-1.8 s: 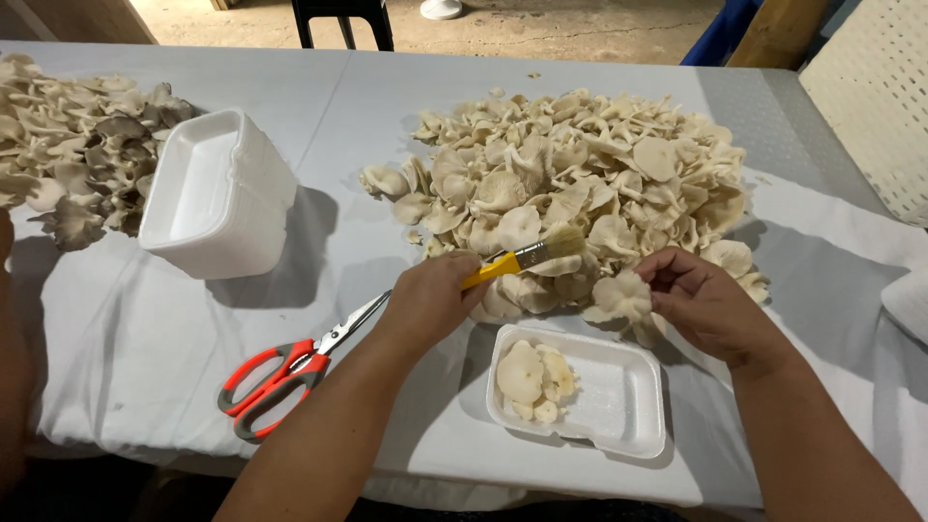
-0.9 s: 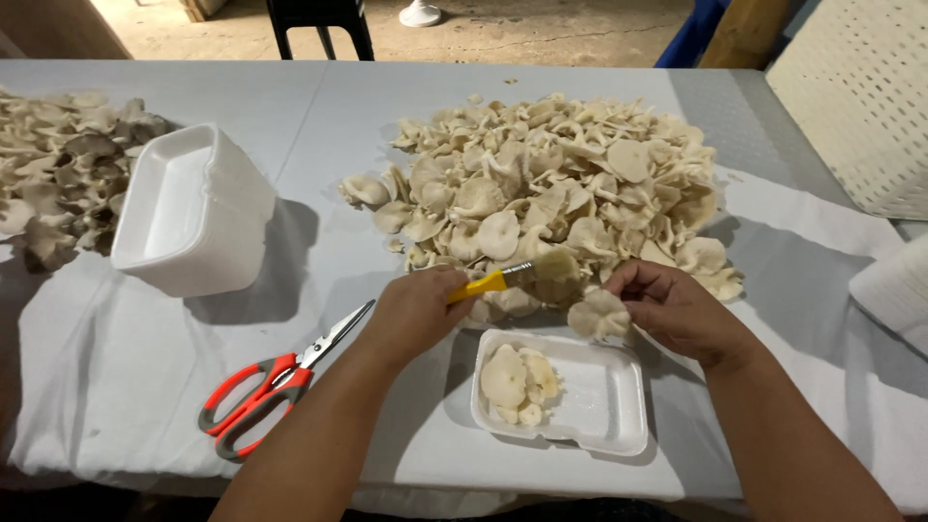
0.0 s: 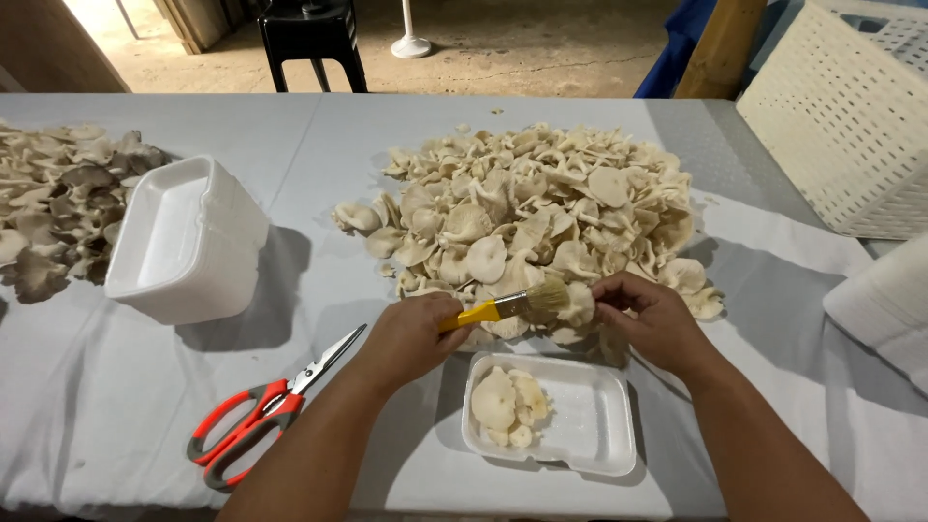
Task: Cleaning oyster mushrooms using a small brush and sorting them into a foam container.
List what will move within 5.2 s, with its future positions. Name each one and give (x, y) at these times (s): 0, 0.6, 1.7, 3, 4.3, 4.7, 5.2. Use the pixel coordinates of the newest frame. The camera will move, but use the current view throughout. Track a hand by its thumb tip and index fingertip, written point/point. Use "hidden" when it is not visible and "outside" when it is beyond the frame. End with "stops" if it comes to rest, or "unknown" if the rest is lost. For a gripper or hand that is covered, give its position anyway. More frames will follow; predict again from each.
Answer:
yellow-handled brush: (496, 309) (497, 311) (503, 319) (507, 330) (508, 329) (483, 298) (502, 324)
left hand: (470, 328)/(459, 327) (469, 331)/(459, 335) (474, 337)/(467, 337) (471, 349)/(476, 329) (471, 344)/(472, 332) (452, 323)/(447, 307) (471, 343)/(466, 336)
right hand: (595, 311)/(593, 296) (605, 304)/(605, 290) (595, 320)/(594, 304) (581, 330)/(584, 315) (590, 324)/(591, 308) (606, 310)/(611, 295) (594, 317)/(599, 304)

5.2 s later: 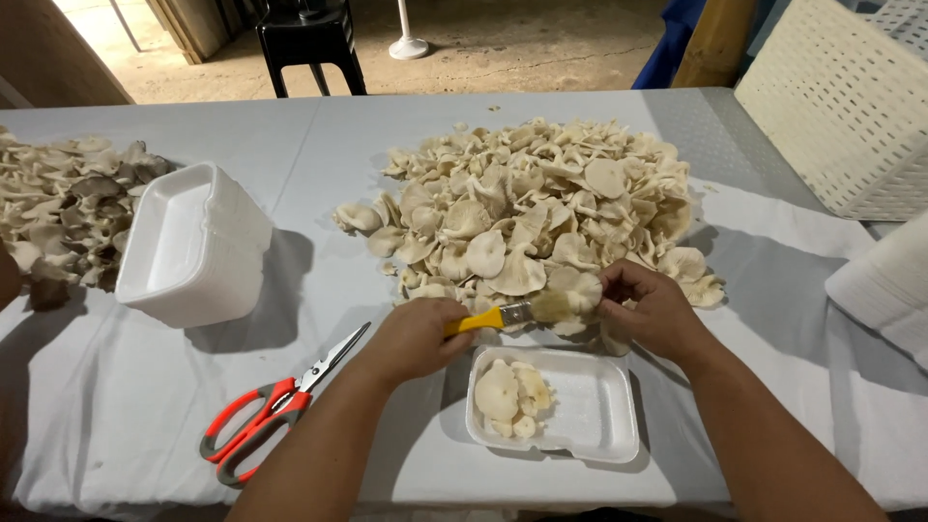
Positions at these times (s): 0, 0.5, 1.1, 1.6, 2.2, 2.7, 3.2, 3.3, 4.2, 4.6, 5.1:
yellow-handled brush: (502, 316) (483, 298) (504, 313) (487, 303) (489, 298) (496, 306) (501, 314) (499, 314) (512, 319) (495, 307) (497, 310)
left hand: (471, 335)/(467, 329) (463, 319)/(452, 322) (486, 330)/(467, 336) (457, 326)/(456, 321) (460, 324)/(463, 314) (465, 329)/(471, 313) (467, 336)/(468, 331) (466, 335)/(468, 325) (475, 340)/(482, 324) (460, 332)/(465, 314) (467, 334)/(468, 321)

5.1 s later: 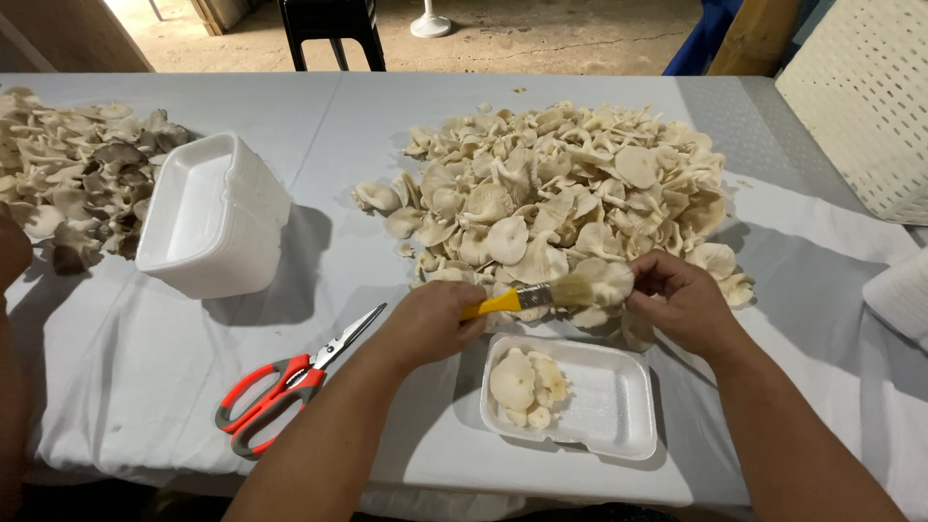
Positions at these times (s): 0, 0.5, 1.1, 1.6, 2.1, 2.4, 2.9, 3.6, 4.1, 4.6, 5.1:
broad cream oyster mushroom: (605, 281) (595, 310) (559, 404) stops
small cream oyster mushroom: hidden hidden (590, 311) (590, 311) (590, 311) (594, 311) (613, 309) (665, 263) (637, 284) (626, 279) (620, 288)
left hand: (485, 321)/(487, 308) (475, 308)/(482, 289) (473, 311)/(465, 314) stops
right hand: (620, 300)/(628, 280) (614, 327)/(617, 308) (587, 399)/(589, 399) (592, 385)/(571, 381) (630, 297)/(624, 290) (618, 304)/(629, 318) (639, 305)/(634, 305) (693, 265)/(690, 262) (662, 277)/(661, 276) (643, 274)/(638, 268) (635, 274)/(633, 271)

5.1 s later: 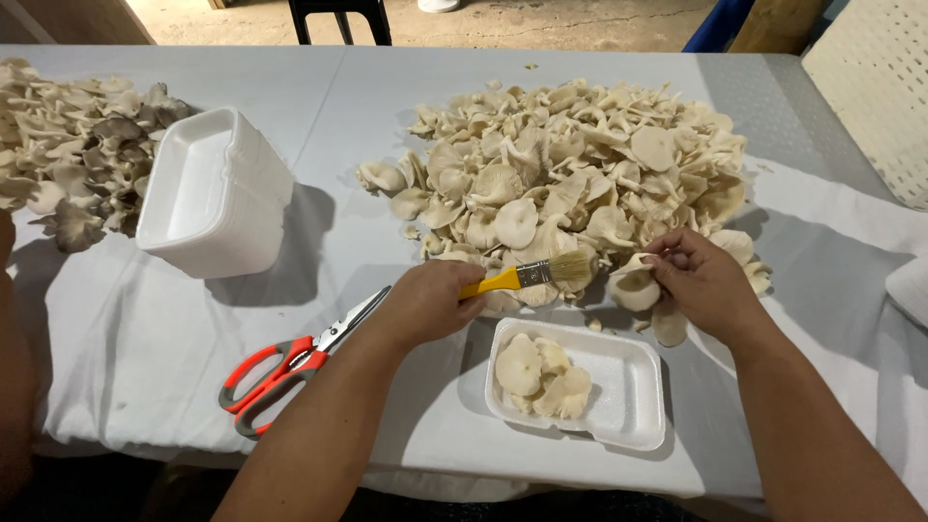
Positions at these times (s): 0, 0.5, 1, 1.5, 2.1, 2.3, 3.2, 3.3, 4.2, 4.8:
yellow-handled brush: (518, 277) (520, 278) (533, 290) (534, 294) (517, 277) (518, 278) (535, 292) (528, 286) (540, 292) (527, 279)
small cream oyster mushroom: (632, 276) (631, 254) (598, 280) (594, 282) (640, 264) (638, 272) (610, 280) (615, 279) (605, 285) (621, 271)
left hand: (481, 300)/(474, 301) (481, 301)/(475, 302) (494, 310)/(498, 296) (495, 312)/(499, 299) (478, 299)/(486, 285) (481, 301)/(485, 283) (495, 311)/(502, 291) (490, 307)/(497, 287) (497, 312)/(508, 292) (492, 302)/(497, 278)
right hand: (648, 261)/(646, 258) (658, 262)/(654, 251) (618, 288)/(623, 284) (614, 294)/(621, 287) (666, 267)/(669, 262) (664, 273)/(667, 260) (628, 278)/(609, 271) (640, 276)/(622, 265) (619, 278)/(608, 265) (643, 267)/(632, 254)

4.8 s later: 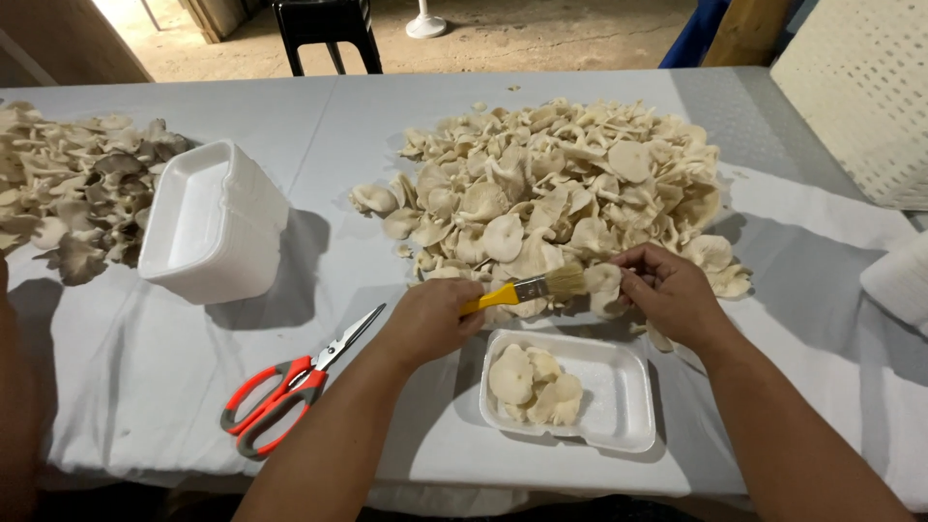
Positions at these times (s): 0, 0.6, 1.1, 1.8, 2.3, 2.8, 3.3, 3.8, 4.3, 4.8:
yellow-handled brush: (515, 291) (523, 301) (515, 296) (526, 303) (513, 295) (522, 303) (506, 288) (515, 295) (507, 290) (498, 279)
small cream oyster mushroom: (603, 280) (586, 291) (591, 288) (585, 292) (605, 266) (585, 294) (601, 280) (586, 290) (599, 284) (573, 318)
left hand: (482, 315)/(485, 292) (486, 321)/(493, 306) (485, 318)/(487, 299) (490, 322)/(496, 302) (480, 318)/(484, 295) (486, 324)/(492, 306) (469, 313)/(475, 293) (479, 316)/(485, 294) (470, 314)/(477, 291) (462, 303)/(459, 306)
right hand: (624, 275)/(614, 263) (596, 290)/(589, 282) (607, 291)/(607, 279) (593, 298)/(595, 286) (623, 273)/(629, 262) (597, 298)/(600, 287) (621, 284)/(624, 269) (601, 298)/(605, 285) (618, 289)/(623, 273) (594, 335)/(588, 331)

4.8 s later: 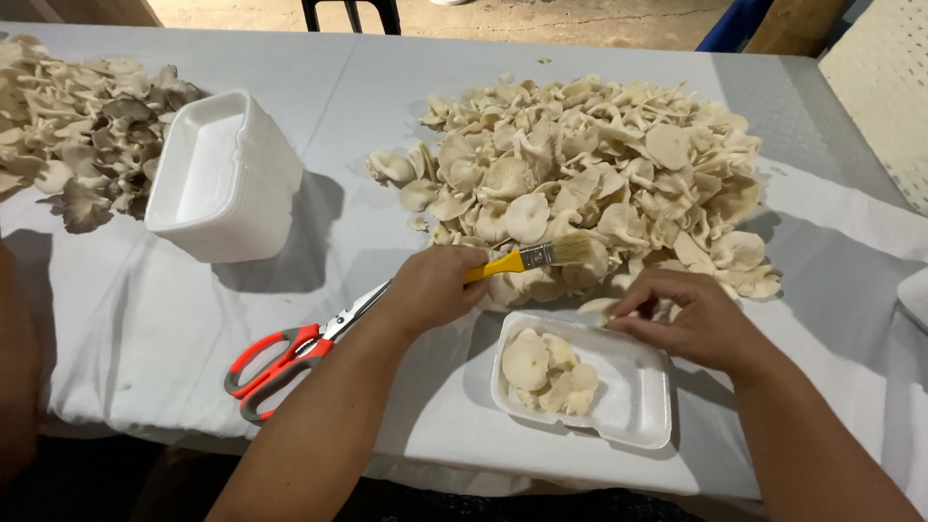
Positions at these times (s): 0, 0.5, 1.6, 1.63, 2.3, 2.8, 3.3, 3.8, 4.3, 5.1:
yellow-handled brush: (521, 260) (520, 259) (538, 331) (542, 333) (532, 300) (518, 312) (524, 315) (507, 165) (506, 211) (515, 231)
small cream oyster mushroom: (599, 306) (603, 293) (612, 346) (611, 353) (600, 378) (599, 382) (604, 374) (566, 328) (531, 324) (530, 333)
left hand: (481, 282)/(478, 284) (482, 284)/(476, 284) (447, 310)/(464, 331) (451, 312)/(467, 335) (442, 282)/(451, 305) (433, 282)/(528, 313) (431, 303)/(454, 338) (476, 215)/(465, 201) (480, 248)/(475, 252) (484, 261)/(478, 263)
right hand: (619, 326)/(614, 321) (622, 313)/(625, 309) (640, 338)/(630, 335) (640, 343)/(631, 341) (625, 368)/(615, 370) (621, 372)/(615, 374) (628, 368)/(623, 370) (594, 343)/(593, 337) (558, 335)/(553, 328) (555, 349)/(552, 340)

